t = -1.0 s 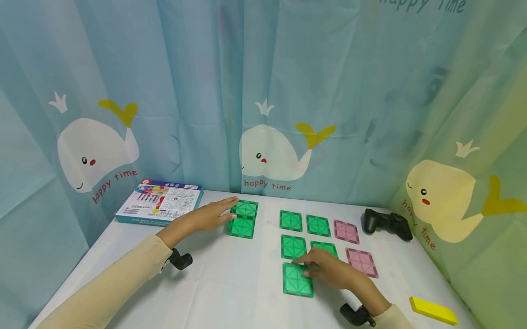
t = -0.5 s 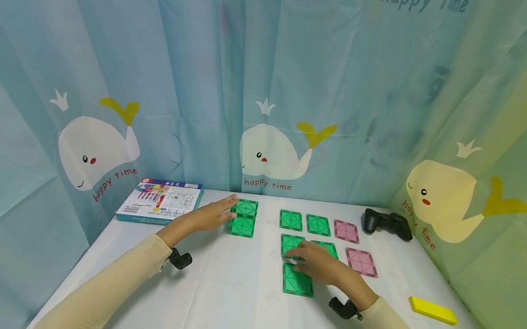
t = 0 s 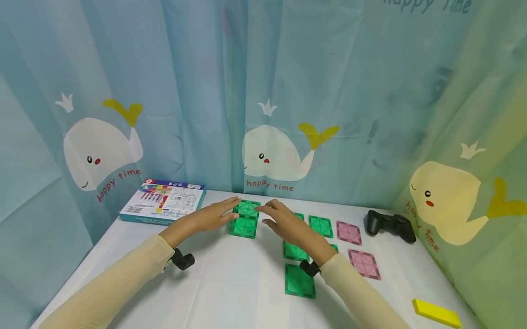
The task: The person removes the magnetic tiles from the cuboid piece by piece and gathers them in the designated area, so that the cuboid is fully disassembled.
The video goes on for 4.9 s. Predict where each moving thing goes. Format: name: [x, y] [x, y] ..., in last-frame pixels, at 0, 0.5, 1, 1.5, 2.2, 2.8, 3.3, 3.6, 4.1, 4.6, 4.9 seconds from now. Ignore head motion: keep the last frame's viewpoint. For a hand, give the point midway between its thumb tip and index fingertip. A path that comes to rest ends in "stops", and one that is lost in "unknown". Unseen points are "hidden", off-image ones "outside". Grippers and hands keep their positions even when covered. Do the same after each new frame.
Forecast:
green square magnetic tile: [246, 208] [245, 209] [245, 210] [254, 205] [300, 221] [337, 286] [334, 291] stops
right hand: [269, 217] [261, 206] [259, 208] [266, 203] [316, 217] [350, 271] [348, 280] [346, 280] [312, 250] [262, 225] [260, 228]

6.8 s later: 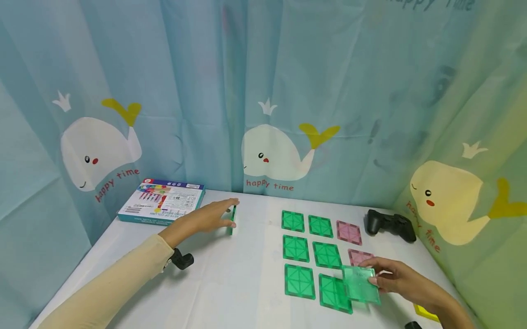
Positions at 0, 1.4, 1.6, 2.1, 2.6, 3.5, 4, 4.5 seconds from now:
green square magnetic tile: [361, 284] [371, 311] stops
green square magnetic tile: [233, 218] [233, 219] [232, 219] [232, 219] [232, 218] [288, 258] [302, 303] [299, 316]
right hand: [375, 273] [316, 245] [289, 234] [244, 220] [243, 223] [301, 259] [315, 304] [316, 323]

